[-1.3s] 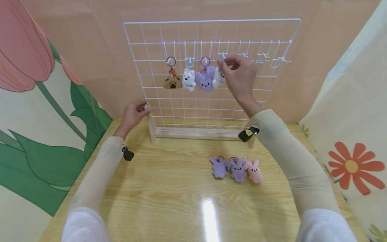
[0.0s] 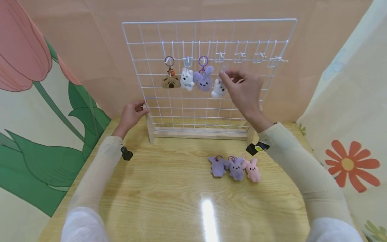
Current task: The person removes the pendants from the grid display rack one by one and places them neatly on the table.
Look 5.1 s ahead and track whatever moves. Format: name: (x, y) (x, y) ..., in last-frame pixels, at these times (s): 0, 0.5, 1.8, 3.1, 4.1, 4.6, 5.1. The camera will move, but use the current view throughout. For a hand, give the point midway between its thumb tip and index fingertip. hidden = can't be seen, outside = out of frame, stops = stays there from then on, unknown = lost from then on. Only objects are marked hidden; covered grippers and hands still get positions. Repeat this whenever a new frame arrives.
white plush dog keychain: (219, 89) (216, 106) (207, 144) (205, 169) stops
right hand: (229, 73) (226, 93) (216, 135) (213, 162) stops

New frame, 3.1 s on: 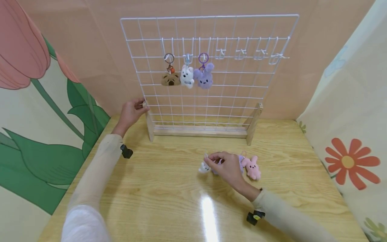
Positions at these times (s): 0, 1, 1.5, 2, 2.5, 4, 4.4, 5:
right hand: (213, 160) (211, 159) (212, 156) (212, 158) (214, 143) (218, 63) (216, 59) (215, 57)

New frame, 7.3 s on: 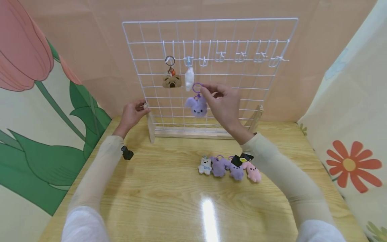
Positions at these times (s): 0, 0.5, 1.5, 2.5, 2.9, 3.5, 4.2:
purple plush bunny keychain: (198, 107) (193, 124) (189, 152) (189, 170) (190, 171) (190, 166) (191, 164)
right hand: (208, 86) (203, 109) (197, 140) (197, 160) (199, 158) (198, 152) (201, 153)

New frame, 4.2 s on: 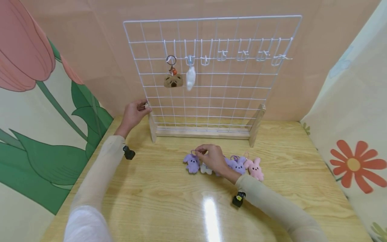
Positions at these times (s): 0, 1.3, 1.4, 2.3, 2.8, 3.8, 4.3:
right hand: (202, 152) (205, 107) (205, 102) (197, 71) (194, 68) (197, 64) (199, 66)

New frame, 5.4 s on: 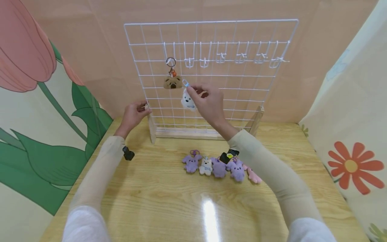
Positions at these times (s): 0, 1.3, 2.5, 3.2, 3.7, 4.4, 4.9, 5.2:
white plush dog keychain: (188, 99) (180, 141) (174, 166) (175, 165) stops
right hand: (195, 88) (186, 133) (178, 158) (181, 155) (183, 154) (187, 144) (189, 122) (188, 108)

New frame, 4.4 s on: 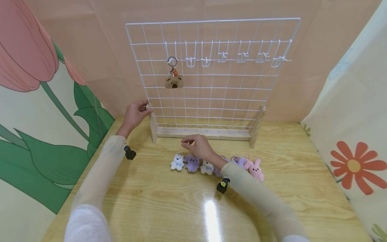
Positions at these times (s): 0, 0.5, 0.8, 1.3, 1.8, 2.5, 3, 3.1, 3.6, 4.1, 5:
brown plush animal keychain: (174, 82) (174, 82) (174, 82) (174, 82) (174, 82) (173, 82) (173, 83) (172, 83) (172, 85) (172, 86) (167, 109)
right hand: (188, 143) (191, 122) (190, 107) (188, 80) (183, 66) (181, 62) (181, 64) (181, 64) (180, 65) (179, 67) (172, 92)

